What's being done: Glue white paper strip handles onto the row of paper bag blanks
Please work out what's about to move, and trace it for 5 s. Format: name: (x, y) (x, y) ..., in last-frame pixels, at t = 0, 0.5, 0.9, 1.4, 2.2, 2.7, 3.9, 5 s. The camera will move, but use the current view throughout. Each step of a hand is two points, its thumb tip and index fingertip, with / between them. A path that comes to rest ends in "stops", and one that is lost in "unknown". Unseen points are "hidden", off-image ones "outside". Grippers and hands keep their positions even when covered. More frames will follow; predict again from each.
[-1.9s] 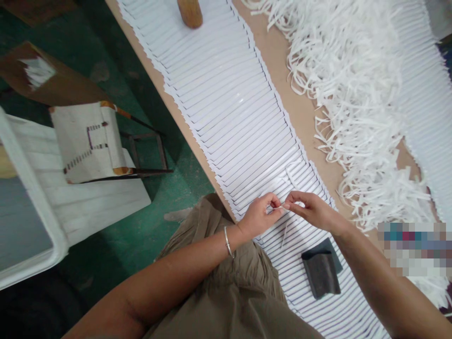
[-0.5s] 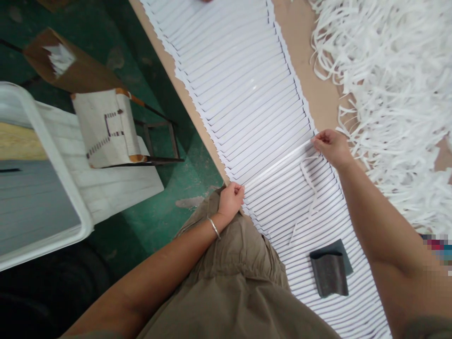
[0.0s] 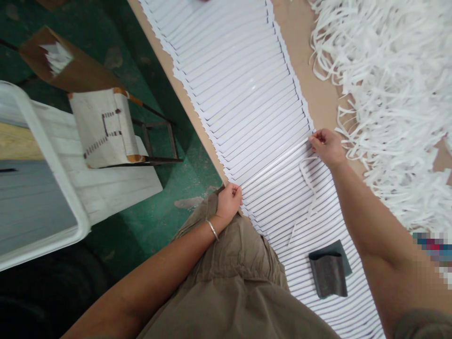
white paper strip: (309, 182) (309, 182) (309, 182) (309, 182) (309, 182) (314, 181) (271, 179) (271, 154)
right hand: (310, 138)/(312, 140) (308, 138)/(311, 140) (310, 136)/(311, 138) (308, 137)/(310, 138) (307, 136)/(310, 137) (306, 169)/(309, 170) (299, 172)/(301, 176) (308, 130)/(309, 131)

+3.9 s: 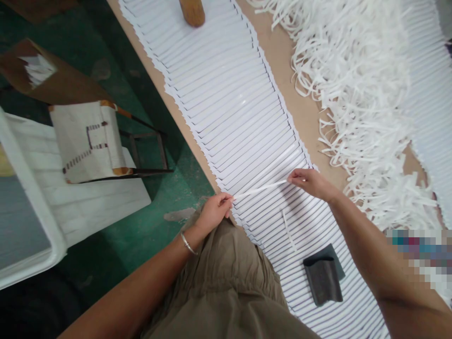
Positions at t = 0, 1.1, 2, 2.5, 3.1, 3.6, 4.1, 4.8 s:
white paper strip: (261, 189) (262, 166) (261, 167) (261, 166) (264, 162) hidden hidden hidden
white paper strip: hidden hidden hidden hidden (318, 136) (291, 173) (262, 188) (258, 165)
left hand: (234, 200)/(234, 206) (231, 193)/(230, 198) (230, 193)/(229, 197) (230, 191)/(227, 197) (242, 193)/(239, 199) (264, 194)/(269, 190) (237, 198)/(236, 205) (228, 189)/(228, 193)
right hand: (288, 180)/(291, 184) (294, 140)/(296, 142) (293, 140)/(294, 141) (299, 137)/(301, 137) (324, 137)/(324, 135) (297, 173)/(296, 177) (289, 178)/(292, 183) (291, 138)/(291, 140)

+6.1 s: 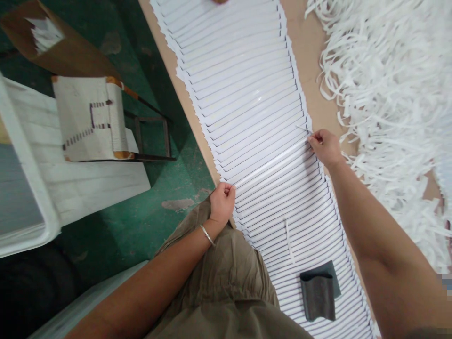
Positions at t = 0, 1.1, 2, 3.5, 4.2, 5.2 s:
white paper strip: (302, 129) (302, 129) (275, 199) (268, 159) (266, 160) (271, 169)
left hand: (233, 188)/(232, 191) (232, 187)/(231, 191) (257, 198)/(256, 205) (229, 184)/(229, 188) (229, 182)/(228, 187) (240, 191)/(238, 204)
right hand: (309, 140)/(311, 141) (308, 138)/(313, 135) (287, 194)/(287, 198) (306, 136)/(310, 137) (303, 136)/(306, 136) (297, 200)/(295, 202)

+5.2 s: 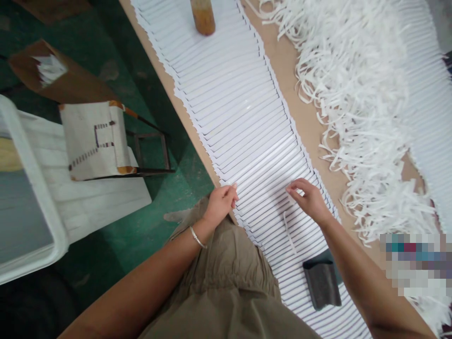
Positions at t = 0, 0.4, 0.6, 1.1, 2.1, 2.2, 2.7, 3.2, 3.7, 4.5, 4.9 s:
curled white paper strip: (291, 195) (272, 197) (266, 196) (255, 198) (261, 159) (264, 164) (272, 199) stops
white paper strip: hidden hidden hidden hidden hidden hidden (323, 146) (321, 159) (288, 180) (261, 155) (258, 152)
left hand: (238, 187)/(237, 199) (272, 195)/(267, 199) (263, 191)/(259, 195) (256, 200)/(256, 197) (235, 174)/(231, 178) (240, 179)/(235, 183) (250, 211)/(247, 215) (266, 191)/(265, 196) (257, 187)/(257, 192) (227, 177)/(226, 181) (228, 175)/(226, 179)
right hand: (289, 190)/(288, 192) (276, 184)/(276, 187) (279, 188)/(278, 196) (254, 195)/(257, 204) (288, 146)/(291, 150) (293, 152)/(296, 156) (319, 154)/(321, 156) (321, 162)/(318, 167) (320, 175)/(322, 182) (295, 135)/(295, 136) (291, 130)/(292, 131)

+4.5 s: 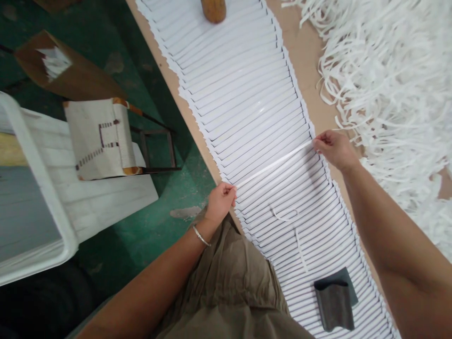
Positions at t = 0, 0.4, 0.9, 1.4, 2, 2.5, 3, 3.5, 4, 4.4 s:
dark folded cloth pieces: (335, 300) (335, 300) (335, 300) (335, 300) (335, 300) (344, 295) (343, 330) (339, 296) (327, 279) (334, 276)
left hand: (236, 189)/(235, 193) (237, 187)/(235, 191) (235, 186)/(234, 191) (233, 187)/(231, 190) (274, 206)/(266, 215) (345, 301)/(328, 292) outside outside/(398, 323) unknown
right hand: (315, 143)/(314, 144) (310, 136)/(311, 138) (308, 136)/(309, 137) (313, 133)/(314, 131) (298, 230)/(299, 221) (336, 308)/(343, 296) outside/(387, 338) outside/(403, 323) outside/(403, 317) outside

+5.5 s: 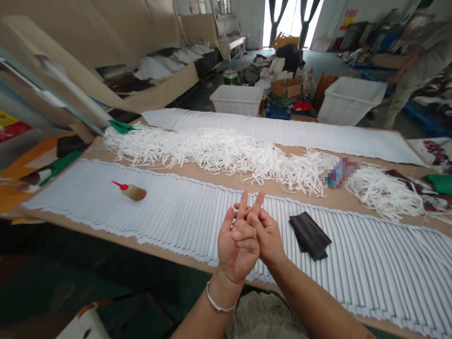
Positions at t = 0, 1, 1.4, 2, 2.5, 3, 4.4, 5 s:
white paper strip: hidden (240, 179) (235, 189) (215, 238) (208, 227) (205, 222) stops
white paper strip: hidden hidden hidden hidden hidden hidden (232, 196) (222, 235)
left hand: (233, 209)/(251, 199) (200, 258)/(199, 271) (210, 252)/(215, 249) (221, 245)/(224, 251) (206, 259)/(208, 264) (206, 255)/(209, 259) (207, 256)/(205, 257) (219, 238)/(226, 239)
right hand: (252, 216)/(244, 216) (243, 185)/(243, 184) (242, 191)/(244, 194) (228, 233)/(234, 234) (223, 201)/(231, 199) (219, 192)/(220, 192) (230, 196)/(237, 195) (221, 231)/(227, 231)

